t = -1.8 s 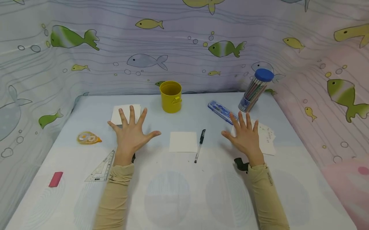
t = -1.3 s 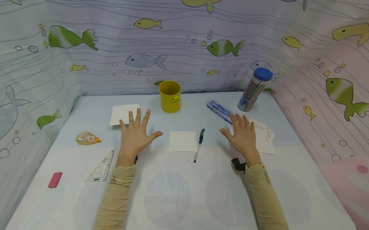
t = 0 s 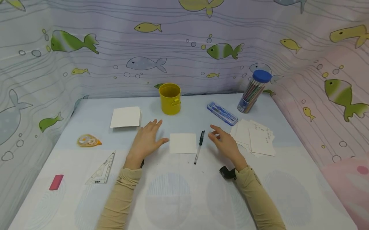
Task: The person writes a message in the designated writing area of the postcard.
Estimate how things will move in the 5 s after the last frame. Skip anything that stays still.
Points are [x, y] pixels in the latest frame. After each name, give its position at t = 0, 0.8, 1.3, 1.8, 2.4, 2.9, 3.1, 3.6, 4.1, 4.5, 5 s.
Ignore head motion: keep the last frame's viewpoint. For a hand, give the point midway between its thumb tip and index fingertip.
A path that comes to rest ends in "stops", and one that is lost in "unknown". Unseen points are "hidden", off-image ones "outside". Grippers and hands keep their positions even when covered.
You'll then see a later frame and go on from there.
black gel pen with clear barrel: [199, 148] [199, 149] [202, 148] [205, 145] [205, 143] [203, 142] [202, 141] [199, 143] [196, 145] [196, 144] [195, 142]
black pen cap: [202, 136] [201, 135] [200, 135] [198, 135] [193, 137] [193, 136] [192, 136] [188, 140] [183, 144] [182, 143] [182, 140]
left hand: [162, 130] [169, 134] [171, 137] [170, 139] [169, 144] [170, 146] [170, 145] [174, 141] [178, 146] [180, 144] [180, 141]
right hand: [207, 130] [197, 135] [197, 137] [197, 137] [196, 142] [196, 141] [195, 141] [192, 143] [187, 147] [187, 145] [187, 143]

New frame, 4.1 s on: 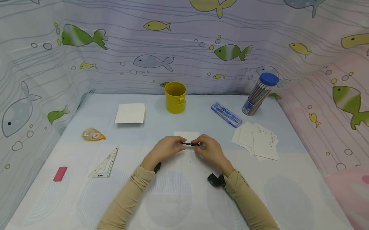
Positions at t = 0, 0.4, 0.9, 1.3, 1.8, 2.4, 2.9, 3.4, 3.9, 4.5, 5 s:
black gel pen with clear barrel: [199, 145] [199, 144] [199, 142] [201, 141] [201, 142] [202, 140] [204, 139] [217, 134] [230, 129] [228, 130] [224, 133]
black pen cap: [187, 143] [186, 142] [186, 139] [186, 139] [185, 140] [186, 138] [188, 138] [166, 127] [145, 116] [153, 124] [154, 128]
right hand: [191, 146] [190, 144] [191, 143] [192, 142] [192, 143] [194, 140] [196, 140] unknown

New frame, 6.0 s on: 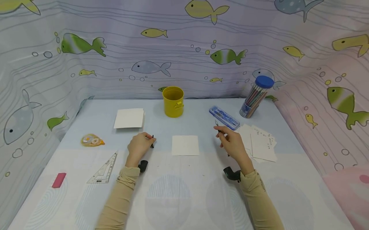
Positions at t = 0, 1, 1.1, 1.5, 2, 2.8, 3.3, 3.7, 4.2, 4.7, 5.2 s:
black gel pen with clear barrel: [223, 138] [219, 140] [220, 138] [218, 139] [205, 142] [210, 142] [209, 140] [208, 139] [207, 138] [202, 136] [197, 130]
left hand: [149, 140] [159, 133] [161, 134] [168, 137] [172, 143] [173, 146] stops
right hand: [214, 131] [212, 133] [211, 133] [211, 133] [204, 137] [199, 138] [195, 130] [191, 134] [190, 135] [185, 133] [180, 130]

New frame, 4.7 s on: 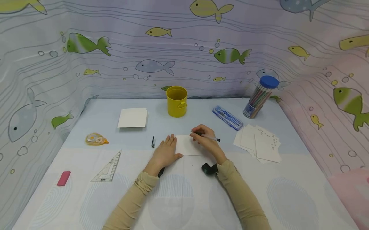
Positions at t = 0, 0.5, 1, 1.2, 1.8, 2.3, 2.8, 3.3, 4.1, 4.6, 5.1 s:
black gel pen with clear barrel: [205, 136] [200, 130] [196, 128] [193, 127] stops
right hand: [188, 133] [184, 130] [180, 128] [177, 129] [176, 131] [178, 131] stops

